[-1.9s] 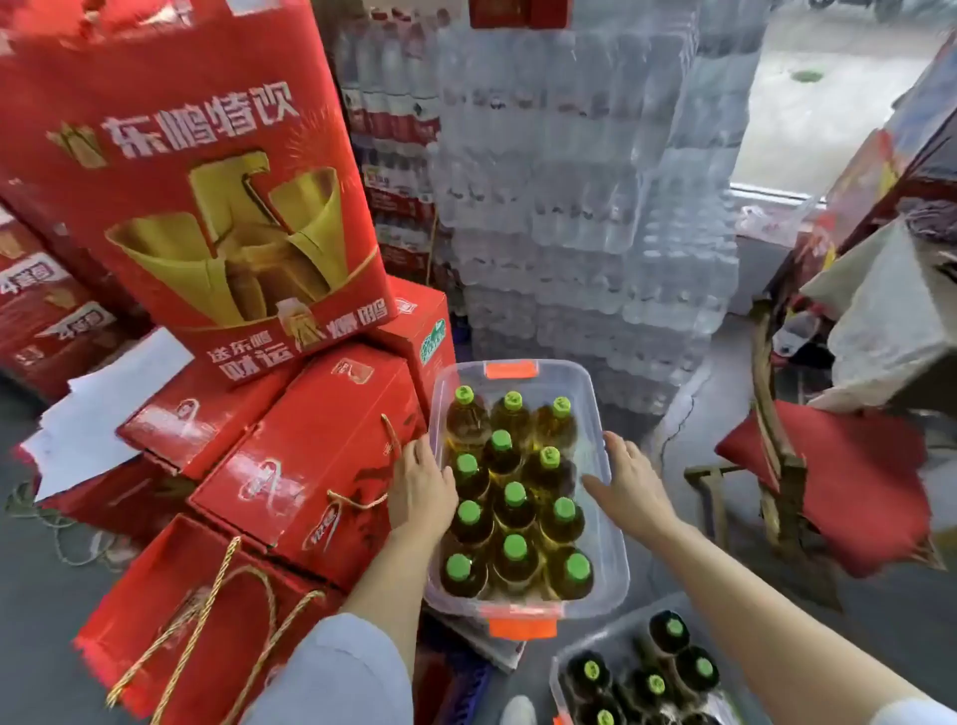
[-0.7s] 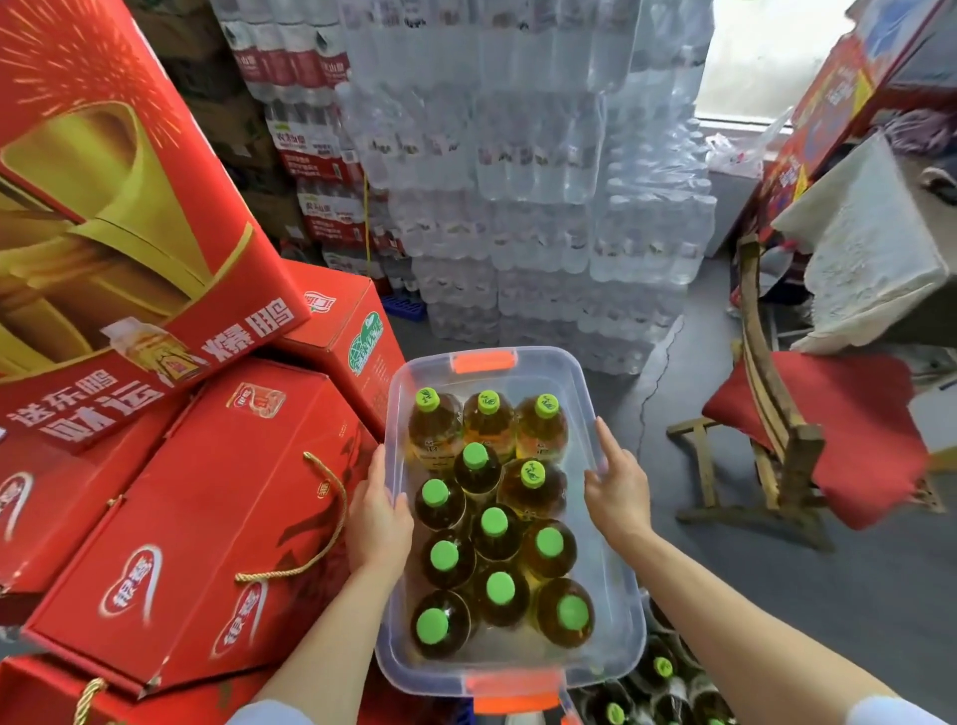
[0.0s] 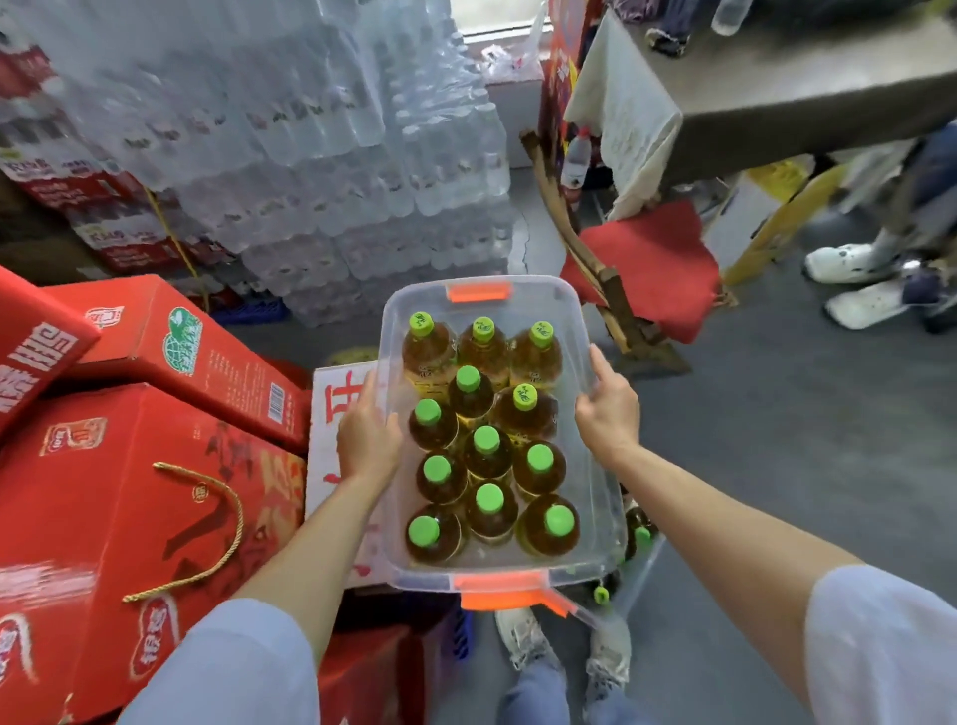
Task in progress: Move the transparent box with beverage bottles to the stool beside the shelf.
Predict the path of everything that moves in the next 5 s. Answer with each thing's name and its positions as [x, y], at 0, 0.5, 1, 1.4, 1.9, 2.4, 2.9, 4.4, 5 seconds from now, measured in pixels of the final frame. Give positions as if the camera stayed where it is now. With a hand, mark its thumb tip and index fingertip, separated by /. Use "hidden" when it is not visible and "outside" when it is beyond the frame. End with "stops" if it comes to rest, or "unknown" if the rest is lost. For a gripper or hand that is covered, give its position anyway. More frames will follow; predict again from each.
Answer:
clear plastic box with orange latches, full of slim tea bottles: [493, 437] [654, 488] outside outside hidden hidden hidden hidden hidden
green tea bottle with green cap: [432, 534] [544, 552] [768, 714] outside outside hidden hidden hidden hidden
green tea bottle with green cap: [432, 422] [589, 445] [884, 641] outside outside hidden hidden hidden hidden
left hand: [392, 411]/[373, 368] [574, 421]/[573, 368] [892, 610]/[943, 557] outside outside unknown
right hand: [585, 391]/[589, 340] [786, 508]/[815, 453] outside outside unknown

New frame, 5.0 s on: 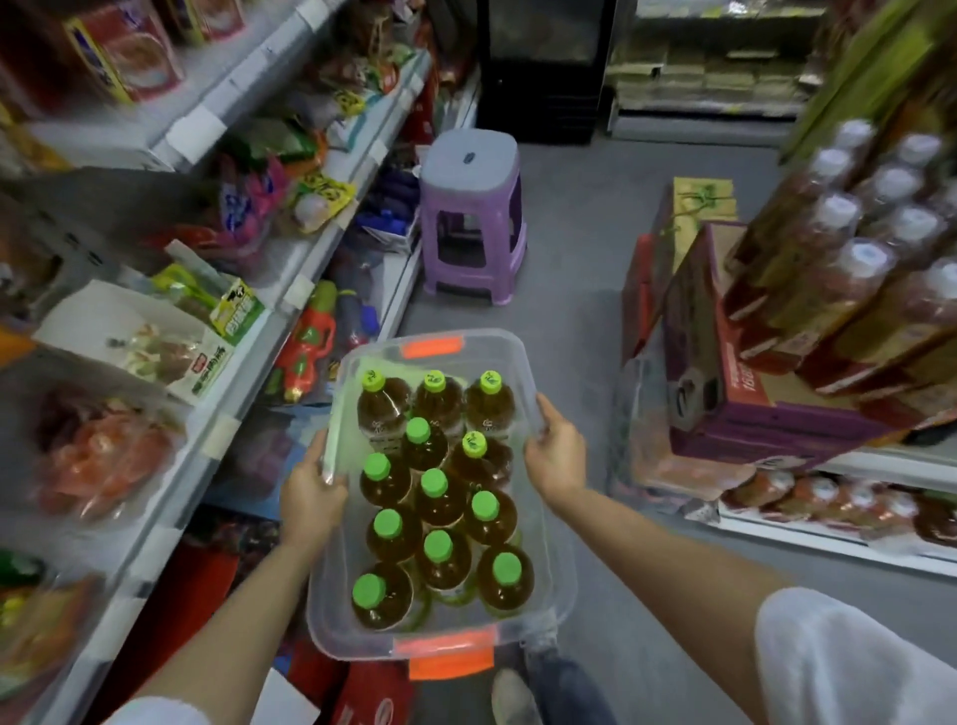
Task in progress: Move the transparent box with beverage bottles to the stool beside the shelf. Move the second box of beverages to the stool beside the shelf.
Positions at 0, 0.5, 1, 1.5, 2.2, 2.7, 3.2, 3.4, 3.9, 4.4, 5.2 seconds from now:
clear plastic box with orange latches, full of slim tea bottles: [440, 496] [373, 393] [357, 383] [362, 390] [362, 390] [362, 390] [362, 390] [362, 390] hidden hidden hidden
green tea bottle with green cap: [383, 595] [318, 451] [297, 434] [303, 445] [303, 445] [303, 445] [303, 445] [303, 445] hidden hidden hidden
green tea bottle with green cap: [384, 480] [335, 387] [326, 380] [325, 380] [325, 380] hidden hidden hidden hidden hidden hidden
left hand: [346, 476]/[328, 424] [304, 384]/[291, 341] [297, 377]/[287, 334] [300, 359]/[277, 327] [213, 304]/[182, 240] outside unknown
right hand: [541, 440]/[541, 391] [465, 367]/[473, 330] [441, 363]/[455, 329] [429, 356]/[447, 319] [353, 269]/[358, 211] [150, 354]/[116, 249] outside unknown

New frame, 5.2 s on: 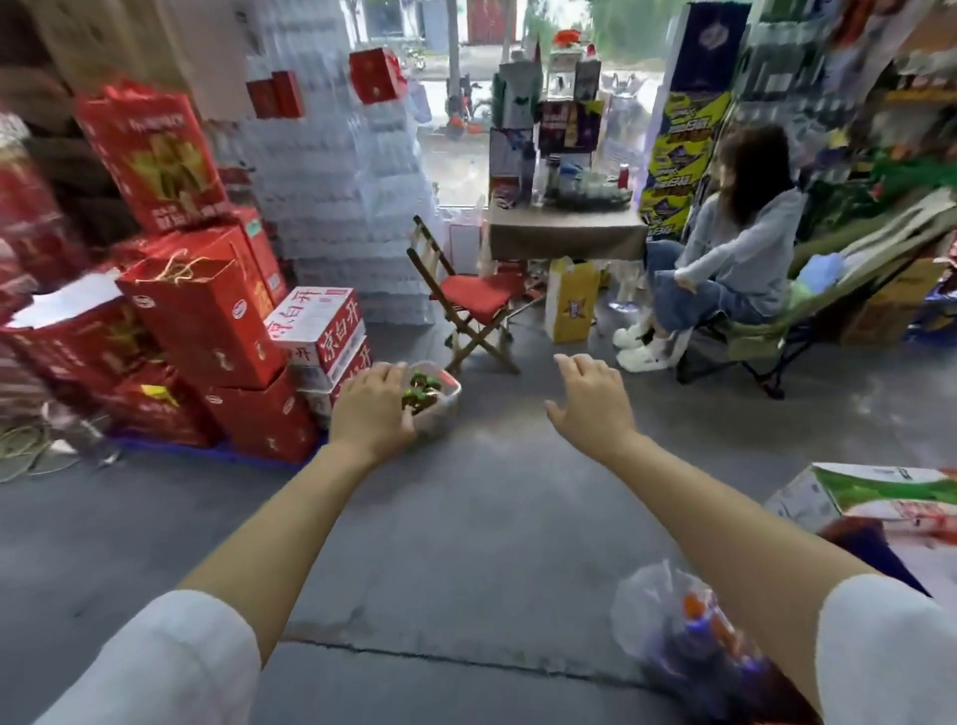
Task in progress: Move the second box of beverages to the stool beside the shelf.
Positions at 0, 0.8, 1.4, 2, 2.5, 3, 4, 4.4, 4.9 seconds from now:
clear plastic box with orange latches, holding eight wide tea bottles: [425, 395] [425, 395] [425, 395] [425, 395] [405, 400] [415, 404] [463, 449] [447, 535] [434, 663]
left hand: [405, 414]/[401, 370] [331, 308]/[331, 288] [354, 290]/[356, 274] [371, 336]/[376, 326] [395, 377]/[394, 376] [406, 378]/[404, 376] [499, 398]/[501, 396] [512, 488]/[513, 481] [530, 632]/[541, 634]
right hand: [545, 401]/[559, 355] [413, 314]/[419, 293] [408, 300]/[417, 285] [418, 351]/[432, 341] [417, 411]/[438, 402] [438, 414]/[457, 403] [454, 483]/[480, 494] [401, 585]/[423, 624] outside

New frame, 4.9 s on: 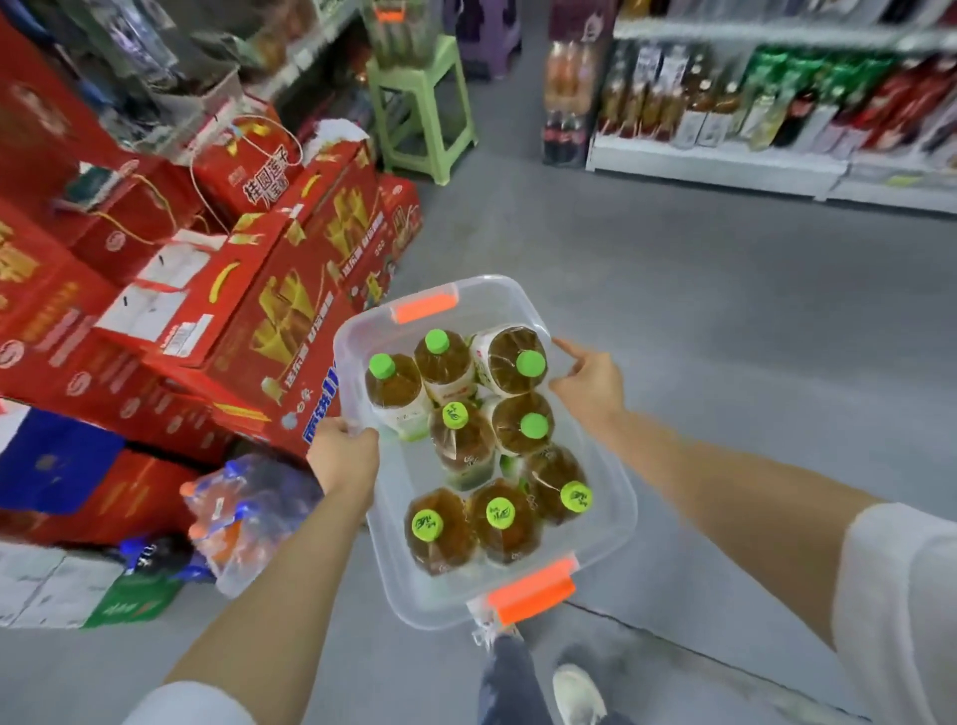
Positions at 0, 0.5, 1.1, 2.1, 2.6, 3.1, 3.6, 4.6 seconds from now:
clear plastic box with orange latches, holding eight wide tea bottles: [478, 448] [484, 258] [502, 98] outside outside outside outside outside
left hand: [369, 432]/[360, 432] [390, 233]/[383, 228] [434, 92]/[429, 96] outside outside outside outside outside
right hand: [561, 390]/[552, 336] [563, 215]/[569, 180] [562, 61]/[565, 33] outside outside outside outside outside

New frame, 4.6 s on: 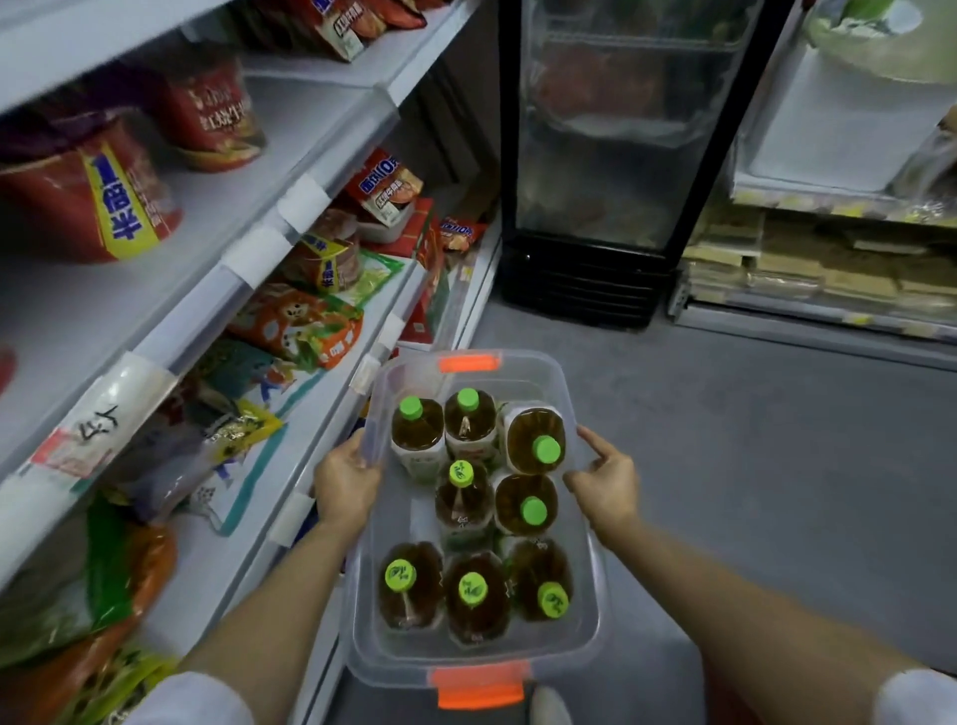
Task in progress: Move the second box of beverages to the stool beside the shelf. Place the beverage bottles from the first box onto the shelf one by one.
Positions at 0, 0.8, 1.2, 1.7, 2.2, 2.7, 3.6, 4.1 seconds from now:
clear plastic box with orange latches, holding eight wide tea bottles: [476, 519] [449, 450] [449, 450] [449, 450] [449, 450] hidden hidden hidden
left hand: [382, 458]/[374, 436] [373, 401]/[346, 358] [318, 356]/[276, 280] outside unknown
right hand: [568, 482]/[578, 427] [527, 392]/[544, 353] [471, 298]/[482, 220] [304, 229]/[295, 85] outside unknown

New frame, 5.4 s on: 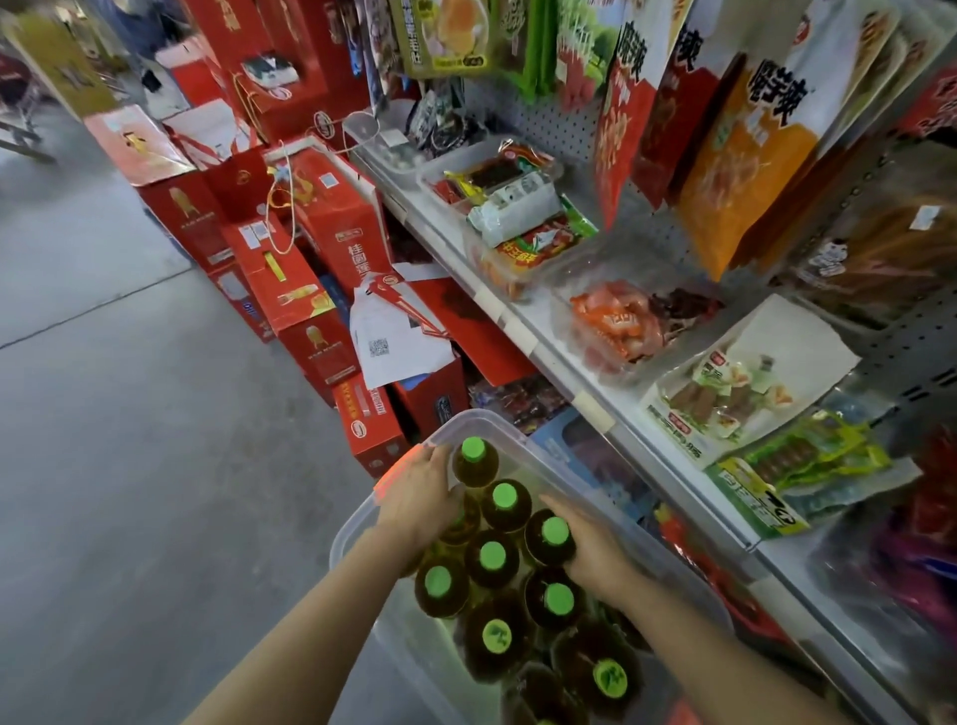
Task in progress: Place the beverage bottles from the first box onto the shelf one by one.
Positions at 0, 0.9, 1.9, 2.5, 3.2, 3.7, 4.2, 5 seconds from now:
green tea bottle with green cap: [550, 540] [598, 529] hidden hidden hidden hidden hidden hidden
left hand: [462, 477]/[457, 432] [490, 474]/[475, 439] unknown
right hand: [556, 556]/[533, 488] [586, 563]/[606, 497] unknown

